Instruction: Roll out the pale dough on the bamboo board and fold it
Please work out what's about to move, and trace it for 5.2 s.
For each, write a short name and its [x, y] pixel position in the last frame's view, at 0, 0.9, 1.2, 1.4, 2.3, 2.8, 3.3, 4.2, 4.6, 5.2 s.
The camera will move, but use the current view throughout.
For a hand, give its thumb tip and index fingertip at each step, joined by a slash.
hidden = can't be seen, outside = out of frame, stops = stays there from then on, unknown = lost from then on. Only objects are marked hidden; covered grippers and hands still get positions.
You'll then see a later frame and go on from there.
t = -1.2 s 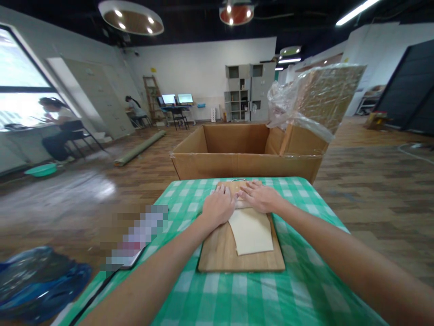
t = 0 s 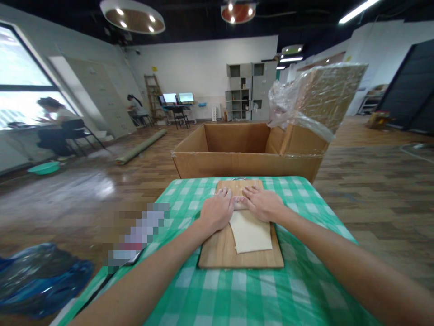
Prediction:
wooden rolling pin: [240, 206] [245, 205] [245, 206] [245, 215] [241, 208] [244, 226] [243, 206] [248, 220] [243, 202] [243, 207]
left hand: [236, 198]/[236, 198] [239, 200]/[236, 199] [239, 203]/[236, 198] [241, 225]/[235, 204] [231, 201]/[230, 202] [240, 248]/[230, 217] [238, 197]/[235, 194] [241, 227]/[234, 208] unknown

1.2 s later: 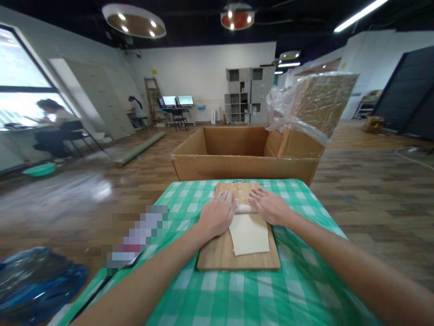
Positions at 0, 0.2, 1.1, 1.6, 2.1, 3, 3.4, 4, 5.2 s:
wooden rolling pin: [243, 208] [242, 218] [239, 210] [242, 228] [241, 208] [245, 222] [241, 205] [241, 210] [242, 208]
left hand: [237, 205]/[234, 200] [238, 227]/[233, 206] [229, 203]/[228, 205] [237, 250]/[228, 219] [236, 200]/[233, 197] [238, 229]/[232, 211] unknown
right hand: [252, 205]/[247, 202] [253, 220]/[252, 202] [248, 203]/[245, 200] [259, 258]/[254, 220] [248, 204]/[245, 200] [253, 238]/[255, 209] [247, 199]/[245, 195] [249, 205]/[248, 198] [248, 206]/[246, 200]

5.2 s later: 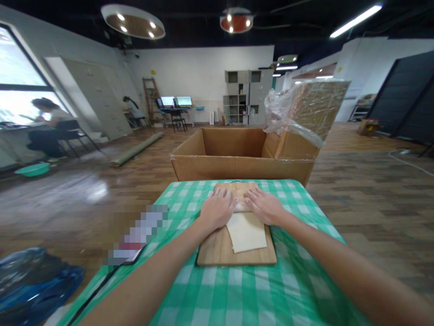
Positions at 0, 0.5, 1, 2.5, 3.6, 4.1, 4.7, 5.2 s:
wooden rolling pin: [241, 207] [242, 230] [235, 232] [234, 217] [237, 219] [235, 206] [237, 220] [236, 206]
pale dough sheet: [246, 230] [246, 230] [241, 221] [242, 231] [238, 227] stops
left hand: [236, 201]/[235, 199] [236, 255]/[233, 224] [248, 271]/[255, 259] [228, 214]/[228, 204] [232, 219]/[228, 205] [229, 196]/[227, 194] [232, 222]/[228, 206] [230, 197]/[229, 194]
right hand: [246, 205]/[244, 200] [254, 265]/[252, 224] [249, 236]/[251, 235] [241, 222]/[248, 217] [241, 223]/[242, 204] [237, 199]/[233, 193] [240, 229]/[243, 206] [240, 201]/[237, 197]

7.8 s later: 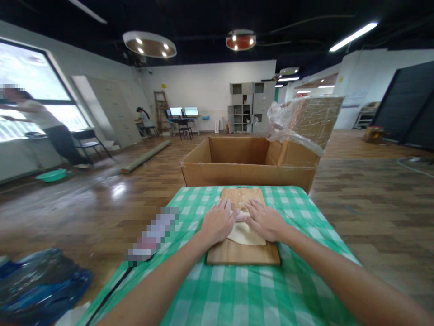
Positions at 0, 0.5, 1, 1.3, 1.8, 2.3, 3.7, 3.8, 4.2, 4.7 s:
wooden rolling pin: [242, 217] [239, 209] [241, 216] [241, 224] [243, 228] [241, 210] [247, 238] [247, 238] [243, 222] [240, 212]
right hand: [244, 218]/[245, 206] [242, 202]/[239, 199] [241, 217]/[246, 202] [245, 246]/[249, 216] [251, 258]/[250, 222] [246, 206]/[243, 203] [259, 299]/[255, 242] [259, 301]/[255, 242] [247, 232]/[248, 211] [246, 206]/[246, 202]

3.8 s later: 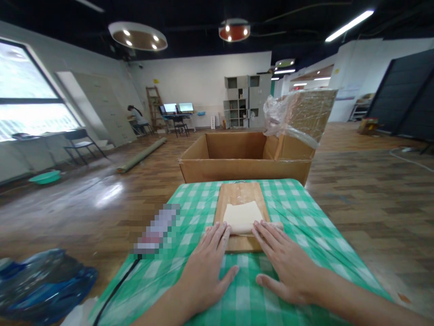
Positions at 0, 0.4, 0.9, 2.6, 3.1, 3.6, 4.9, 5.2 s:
wooden rolling pin: [247, 228] [242, 214] [239, 205] [248, 178] [253, 178] [259, 179] [247, 179] [251, 176]
left hand: [236, 267]/[233, 228] [236, 220]/[233, 205] [230, 195]/[229, 200] [226, 198]/[227, 197] [232, 209]/[230, 204] [232, 212]/[228, 205] [241, 204]/[238, 197] [239, 205]/[237, 202]
right hand: [259, 282]/[254, 231] [247, 223]/[246, 204] [244, 199]/[245, 195] [253, 187]/[259, 192] unknown

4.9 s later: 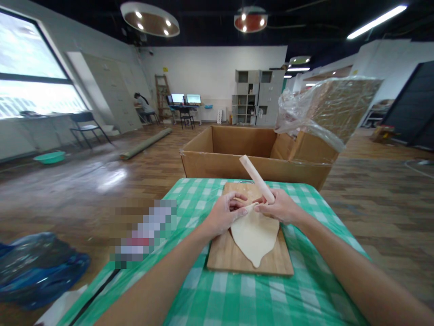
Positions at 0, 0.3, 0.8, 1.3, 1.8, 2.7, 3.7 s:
wooden rolling pin: [258, 180] [264, 177] [265, 177] [273, 176] [263, 185] [245, 211] [246, 207]
pale dough sheet: [255, 233] [257, 227] [256, 224] [253, 218] [243, 216] [245, 229] [245, 229]
left hand: [251, 211]/[246, 201] [247, 211]/[245, 207] [248, 204]/[246, 198] [246, 204]/[244, 206] [240, 200]/[236, 201] [226, 191]/[228, 186] [238, 197]/[238, 195]
right hand: [255, 211]/[260, 207] [258, 204]/[268, 201] [258, 203]/[260, 195] [261, 192]/[265, 194] [255, 203]/[256, 197] [253, 220]/[262, 219] [254, 197]/[251, 193]

